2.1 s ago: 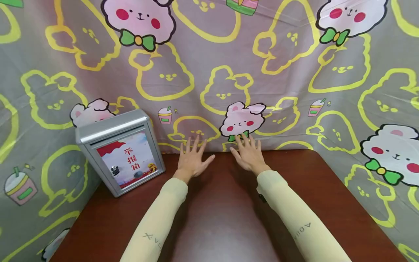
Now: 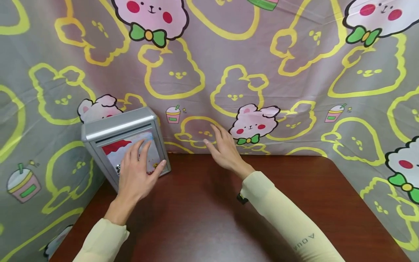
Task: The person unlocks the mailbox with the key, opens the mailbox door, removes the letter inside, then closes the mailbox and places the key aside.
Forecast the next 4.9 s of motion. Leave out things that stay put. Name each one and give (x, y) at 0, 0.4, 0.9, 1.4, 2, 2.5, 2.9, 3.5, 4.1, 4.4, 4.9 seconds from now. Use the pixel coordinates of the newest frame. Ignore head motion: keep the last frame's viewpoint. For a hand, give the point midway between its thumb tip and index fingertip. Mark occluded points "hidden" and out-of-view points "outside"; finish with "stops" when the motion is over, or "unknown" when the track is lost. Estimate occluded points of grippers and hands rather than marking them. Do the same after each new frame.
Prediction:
left hand: (156, 153) (130, 149) (100, 151) (88, 151) (91, 153) (97, 154) (100, 153) (107, 154) (106, 158) (110, 159) (112, 159)
right hand: (207, 132) (198, 128) (189, 129) (181, 131) (177, 137) (170, 141) (166, 143) (158, 144) (159, 145) (162, 146) (165, 147)

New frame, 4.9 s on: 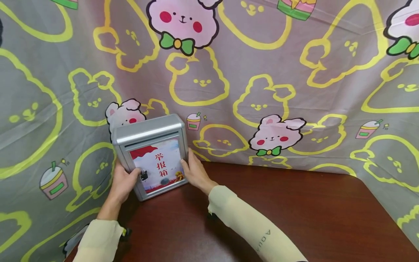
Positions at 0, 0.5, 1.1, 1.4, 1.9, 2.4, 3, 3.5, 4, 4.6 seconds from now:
silver metal mailbox: (152, 156) (153, 152) (163, 140) (174, 138) (193, 137) (206, 139) (222, 140) (235, 139) (246, 141) (253, 147)
small black-headed keys: (144, 175) (144, 171) (152, 159) (162, 158) (180, 156) (193, 158) (207, 159) (218, 157) (228, 159) (234, 165)
left hand: (133, 161) (134, 157) (144, 143) (154, 141) (173, 140) (187, 142) (201, 143) (211, 137) (222, 138) (229, 142)
right hand: (184, 152) (186, 149) (197, 139) (207, 140) (224, 139) (236, 142) (251, 144) (261, 146) (273, 149) (279, 155)

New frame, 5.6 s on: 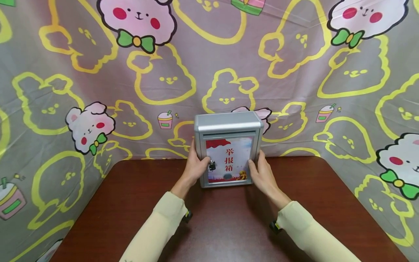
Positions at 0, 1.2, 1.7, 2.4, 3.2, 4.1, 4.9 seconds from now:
left hand: (204, 145) (204, 148) (197, 127) (205, 118) stops
right hand: (253, 154) (254, 156) (255, 157) (254, 157) (254, 156) (255, 159) (251, 164)

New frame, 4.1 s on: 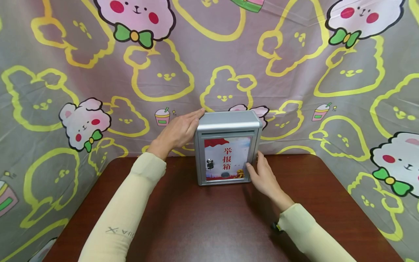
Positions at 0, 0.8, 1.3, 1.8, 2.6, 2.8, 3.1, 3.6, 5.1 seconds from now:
right hand: (253, 157) (248, 162) (229, 164) (212, 166) (210, 168) stops

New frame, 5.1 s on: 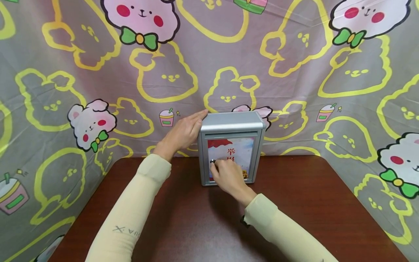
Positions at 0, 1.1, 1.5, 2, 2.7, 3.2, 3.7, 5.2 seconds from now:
small black-headed keys: (214, 163) (214, 164) (215, 165) (216, 169) (219, 173) (221, 177) (225, 180) (236, 188)
right hand: (214, 170) (215, 172) (215, 173) (218, 177) (223, 182) (225, 185) (230, 189) (239, 196)

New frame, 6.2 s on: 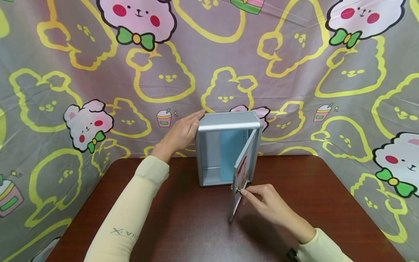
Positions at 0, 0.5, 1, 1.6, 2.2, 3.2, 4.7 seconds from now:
small black-headed keys: (240, 191) (244, 192) (249, 194) (255, 194) hidden hidden hidden
right hand: (242, 197) (245, 198) (250, 199) (256, 199) (260, 199) (268, 197) (279, 192)

